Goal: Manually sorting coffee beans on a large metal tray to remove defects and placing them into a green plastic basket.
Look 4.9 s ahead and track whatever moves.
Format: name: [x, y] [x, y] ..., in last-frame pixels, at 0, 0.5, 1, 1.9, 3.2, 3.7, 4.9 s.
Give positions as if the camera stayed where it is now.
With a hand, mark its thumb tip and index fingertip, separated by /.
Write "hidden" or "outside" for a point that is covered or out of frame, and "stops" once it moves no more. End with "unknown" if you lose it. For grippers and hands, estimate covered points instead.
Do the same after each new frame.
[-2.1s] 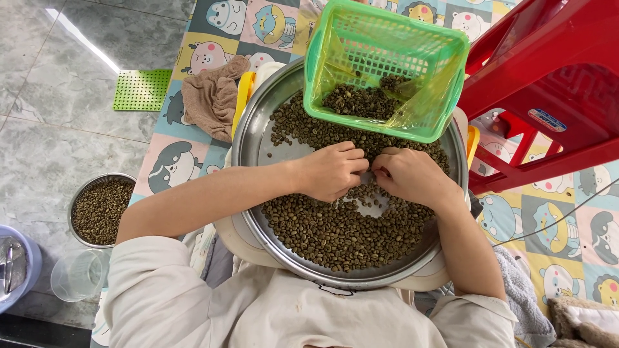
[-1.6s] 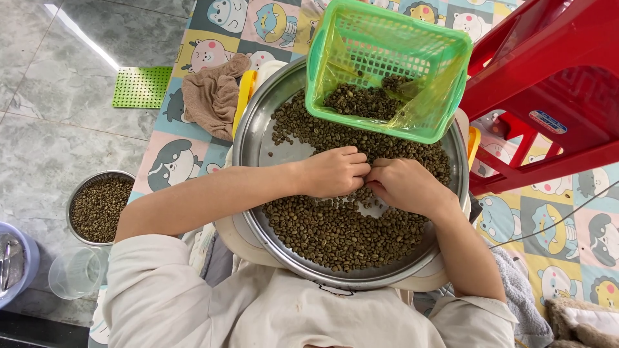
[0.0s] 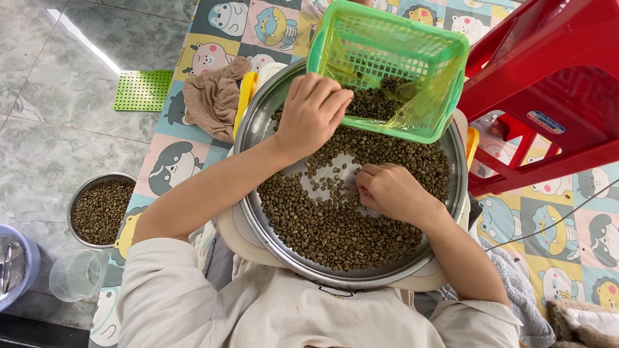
left hand: [347, 95]/[349, 98] [352, 110]/[348, 114] [354, 117]/[347, 120] [353, 121]/[348, 119] [351, 124]/[346, 124] [351, 147]/[351, 150] [323, 187]/[323, 191]
right hand: [363, 186]/[368, 188] [394, 135]/[397, 138] [405, 130]/[399, 128] [373, 188]/[376, 187] [407, 101]/[404, 98] [399, 124]/[391, 119] [347, 192]/[347, 190]

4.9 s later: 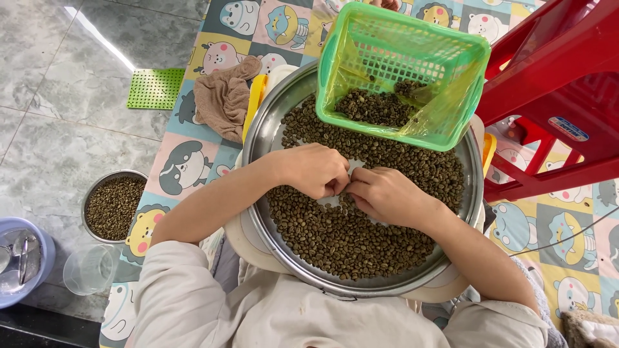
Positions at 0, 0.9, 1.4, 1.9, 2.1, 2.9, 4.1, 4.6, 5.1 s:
left hand: [330, 189]/[330, 193] [340, 192]/[344, 189] [348, 197]/[347, 194] [343, 160]/[347, 162] [343, 160]/[340, 166] [339, 159]/[337, 162] [334, 170]/[340, 170] [329, 178]/[342, 186] [330, 173]/[345, 183]
right hand: [354, 195]/[354, 192] [364, 191]/[367, 186] [369, 185]/[368, 183] [374, 181]/[371, 186] [370, 179]/[367, 185] [348, 192]/[343, 189] [363, 171]/[357, 183] [369, 180]/[366, 176] [370, 181]/[365, 174]

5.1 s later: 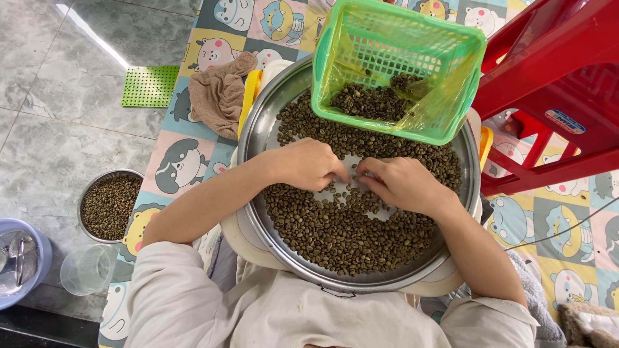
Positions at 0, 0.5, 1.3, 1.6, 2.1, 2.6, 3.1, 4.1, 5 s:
left hand: [328, 172]/[343, 182] [327, 173]/[345, 184] [326, 187]/[326, 186] [327, 188]/[324, 186] [326, 190]/[337, 194] [325, 186]/[341, 196] [325, 183]/[343, 196] [324, 181]/[342, 199] [332, 157]/[349, 151]
right hand: [368, 179]/[363, 172] [368, 186]/[363, 183] [365, 194]/[363, 189] [364, 185]/[363, 179] [362, 200]/[357, 198] [360, 204]/[358, 203] [360, 199]/[357, 201] [379, 215]/[382, 213] [378, 173]/[368, 151]

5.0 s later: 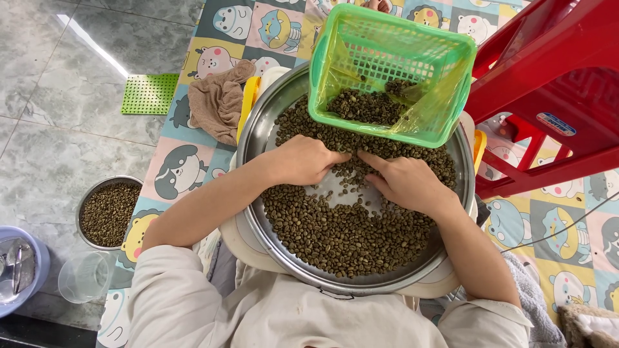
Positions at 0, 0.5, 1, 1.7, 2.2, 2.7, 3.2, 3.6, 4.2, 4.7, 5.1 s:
left hand: [329, 161]/[346, 154] [329, 164]/[344, 163] [325, 168]/[345, 168] [326, 158]/[343, 151] [327, 160]/[338, 157] [326, 157]/[339, 156] [336, 172]/[342, 171] [338, 176]/[349, 176] [340, 182]/[349, 182] [346, 187]/[350, 188] [345, 182]/[354, 184]
right hand: [375, 176]/[365, 154] [367, 177]/[363, 163] [367, 175]/[360, 160] [368, 175]/[360, 157] [370, 175]/[368, 170] [371, 173]/[370, 167] [365, 179]/[362, 175] [365, 184]/[363, 178] [367, 189]/[363, 183] [365, 187]/[363, 182] [365, 187]/[367, 184]

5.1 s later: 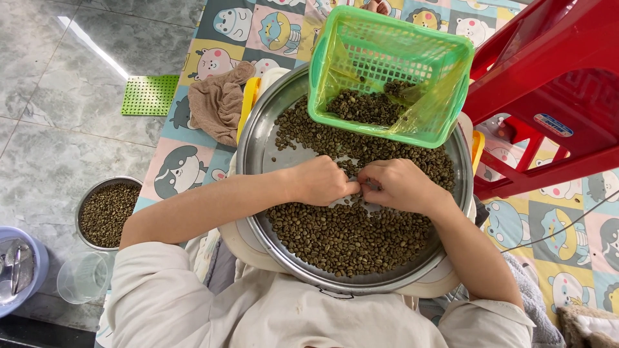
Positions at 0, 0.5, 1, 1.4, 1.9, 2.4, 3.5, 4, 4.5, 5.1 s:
left hand: [345, 182]/[353, 184] [348, 183]/[350, 179] [341, 186]/[343, 180] [339, 178]/[341, 175] [335, 165]/[348, 159] [341, 181]/[343, 180] [339, 174]/[336, 176] [340, 172]/[334, 178] [339, 161]/[341, 159] [335, 158]/[334, 167]
right hand: [364, 187]/[366, 184] [367, 190]/[368, 189] [369, 187]/[369, 189] [369, 184]/[362, 187] [376, 167]/[372, 183] [374, 169]/[364, 167] [367, 189]/[368, 181] [375, 178]/[370, 181] [391, 155]/[386, 151] [387, 164]/[382, 165]

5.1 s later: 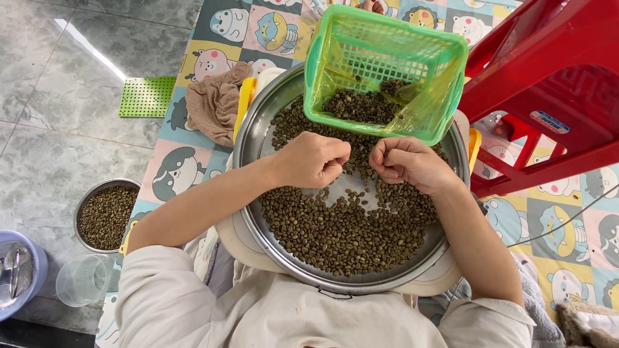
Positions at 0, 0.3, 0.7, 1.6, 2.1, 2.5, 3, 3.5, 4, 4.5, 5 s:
left hand: [333, 157]/[332, 165] [332, 158]/[334, 165] [332, 155]/[340, 164] [332, 165]/[329, 172] [344, 184]/[345, 189] [342, 187]/[342, 188] [343, 190]/[339, 191] [347, 191]/[340, 193] [348, 183]/[358, 177] [348, 181]/[367, 170] [353, 163]/[350, 160]
right hand: [385, 162]/[380, 163] [388, 167]/[385, 172] [389, 164]/[381, 164] [365, 189]/[362, 185] [363, 190]/[361, 186] [363, 190]/[362, 186] [362, 190]/[362, 186] [362, 187]/[360, 183] [365, 189]/[366, 184] [363, 185]/[362, 176] [358, 180]/[365, 178]

